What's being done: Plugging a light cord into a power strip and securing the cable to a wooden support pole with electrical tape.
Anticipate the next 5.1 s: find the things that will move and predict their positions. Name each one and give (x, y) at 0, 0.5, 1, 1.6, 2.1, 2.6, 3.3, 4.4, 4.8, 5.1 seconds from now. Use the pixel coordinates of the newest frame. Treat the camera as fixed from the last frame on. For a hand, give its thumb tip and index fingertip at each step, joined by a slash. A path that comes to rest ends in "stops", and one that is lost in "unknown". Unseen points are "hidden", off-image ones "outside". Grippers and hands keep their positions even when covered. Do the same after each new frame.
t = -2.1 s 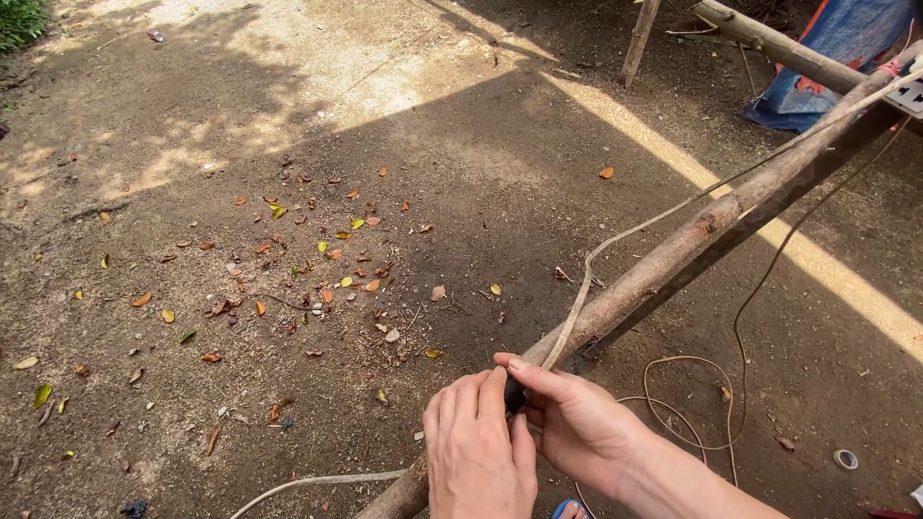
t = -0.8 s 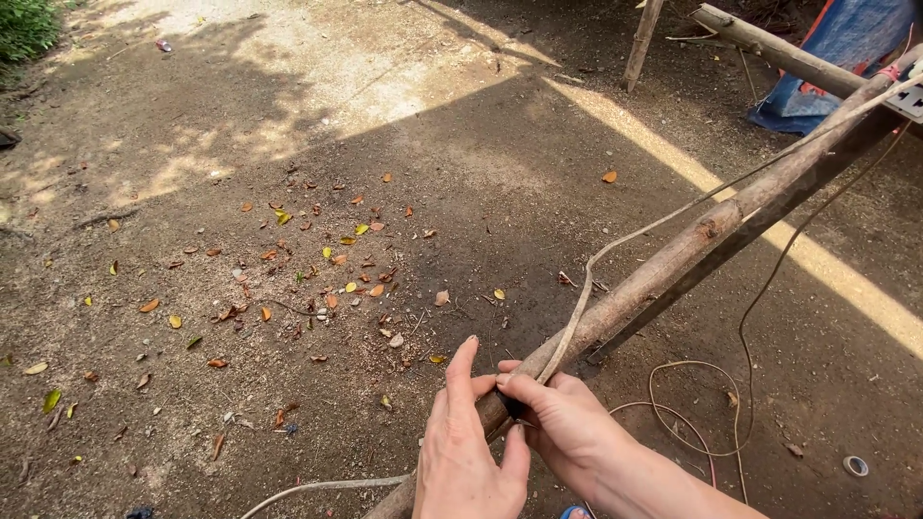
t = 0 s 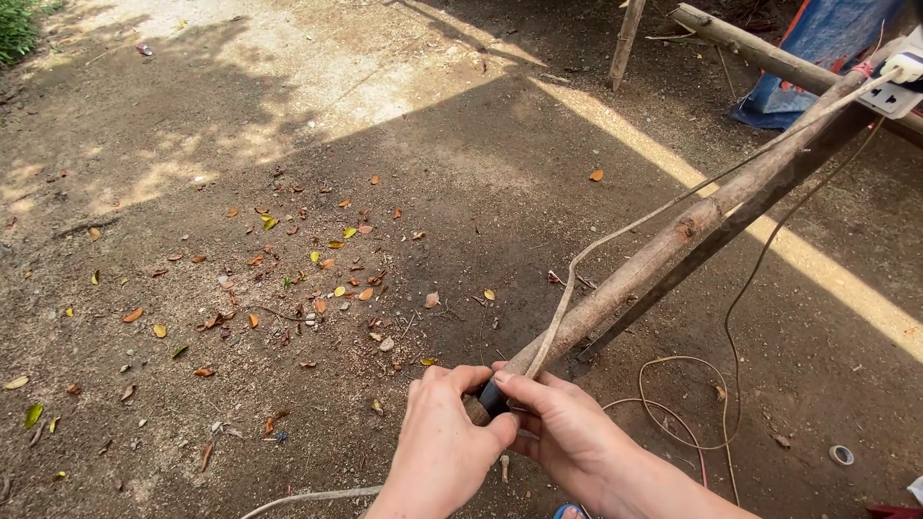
left hand: (509, 418)/(492, 374) (505, 428)/(487, 367) (507, 419)/(487, 367) (518, 413)/(489, 369) (526, 419)/(497, 398) (508, 402)/(493, 383) (505, 400)/(497, 379) (506, 364)/(501, 356) (523, 387)/(505, 328) (513, 363)/(509, 352)
right hand: (498, 379)/(491, 369) (493, 371)/(488, 373) (490, 367)/(490, 374) (502, 370)/(494, 373) (529, 355)/(531, 370) (514, 350)/(518, 357) (509, 361)/(511, 368) (520, 353)/(519, 369) (524, 353)/(526, 375) (524, 347)/(522, 365)

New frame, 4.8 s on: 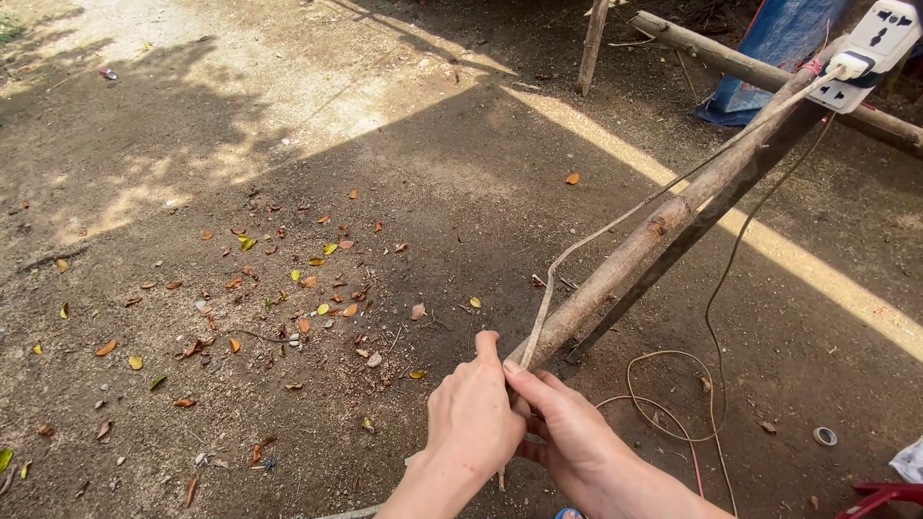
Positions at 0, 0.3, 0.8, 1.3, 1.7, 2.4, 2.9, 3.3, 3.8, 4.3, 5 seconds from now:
left hand: (510, 399)/(489, 341) (499, 375)/(494, 364) (502, 375)/(493, 360) (530, 423)/(496, 382) (514, 416)/(491, 388) (511, 413)/(487, 388) (532, 423)/(496, 371) (520, 413)/(500, 380) (500, 410)/(491, 395) (528, 431)/(502, 365) (499, 446)/(466, 377)
right hand: (508, 365)/(512, 387) (508, 360)/(507, 378) (510, 360)/(502, 379) (510, 361)/(501, 378) (508, 360)/(503, 373) (502, 365)/(497, 372) (511, 359)/(500, 365) (512, 354)/(511, 367) (507, 357)/(501, 364) (511, 382)/(510, 375) (529, 517)/(535, 486)

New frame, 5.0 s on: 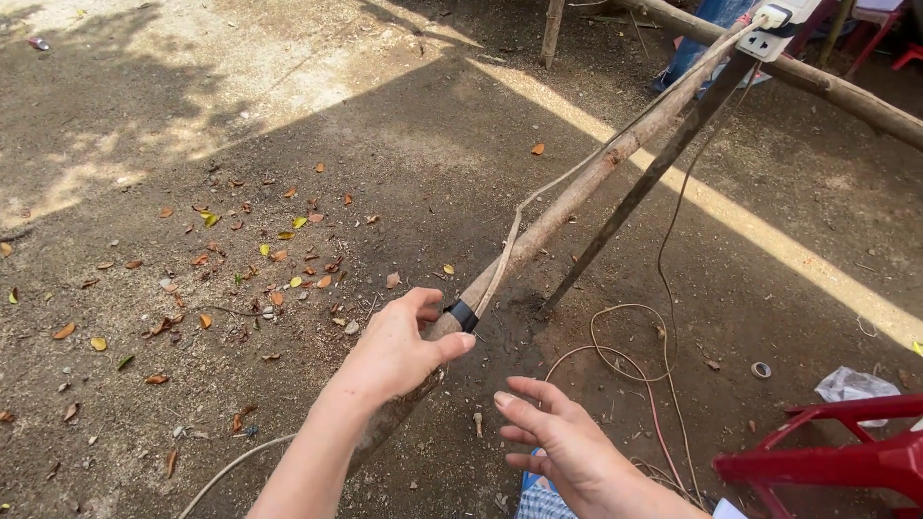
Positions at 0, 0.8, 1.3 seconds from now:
left hand: (472, 342)/(441, 295) (486, 333)/(450, 315) (497, 377)/(505, 358)
right hand: (500, 394)/(505, 381) (498, 407)/(494, 397) (543, 481)/(538, 471)

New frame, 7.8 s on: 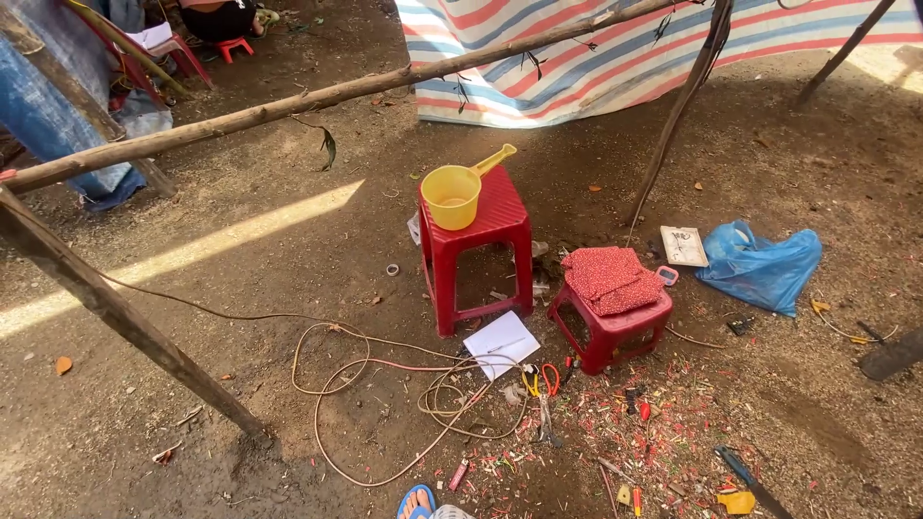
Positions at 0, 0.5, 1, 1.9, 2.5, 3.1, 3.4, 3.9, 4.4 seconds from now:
long tan electrical cable: (404, 368) (404, 368) (404, 368) (461, 409) (376, 308) (410, 387) (373, 314) (602, 367) (639, 341)

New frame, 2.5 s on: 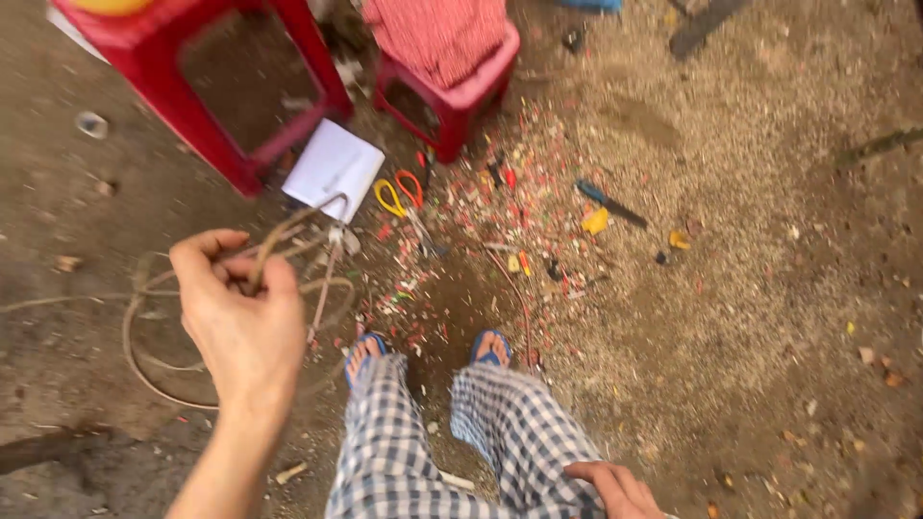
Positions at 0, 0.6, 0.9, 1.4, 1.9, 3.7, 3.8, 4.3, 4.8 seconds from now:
long tan electrical cable: (257, 277) outside (298, 463) (808, 412) (911, 372) hidden hidden hidden outside
right hand: (554, 515)/(564, 467) (543, 482)/(510, 427) (540, 516)/outside unknown

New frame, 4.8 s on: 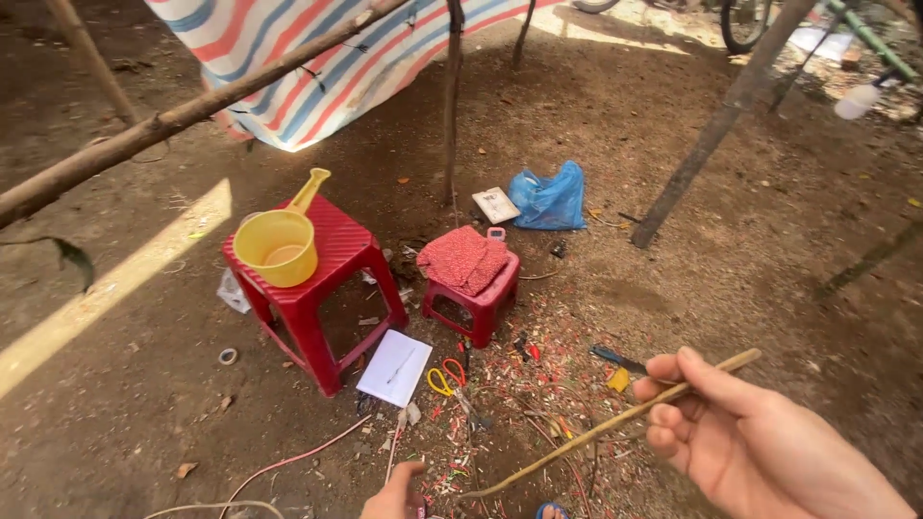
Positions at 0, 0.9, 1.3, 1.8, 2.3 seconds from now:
long tan electrical cable: (591, 434) (539, 387) (536, 358) (508, 279) (518, 394)
left hand: (454, 518)/(424, 472) (525, 421)/(515, 438) (480, 423)/(447, 471) (294, 404)/(265, 462) (393, 449)/(379, 463)
right hand: (686, 356)/(654, 371) (565, 333)/(543, 340) (616, 280)/(604, 272) (752, 305)/(751, 286) (684, 328)/(668, 323)

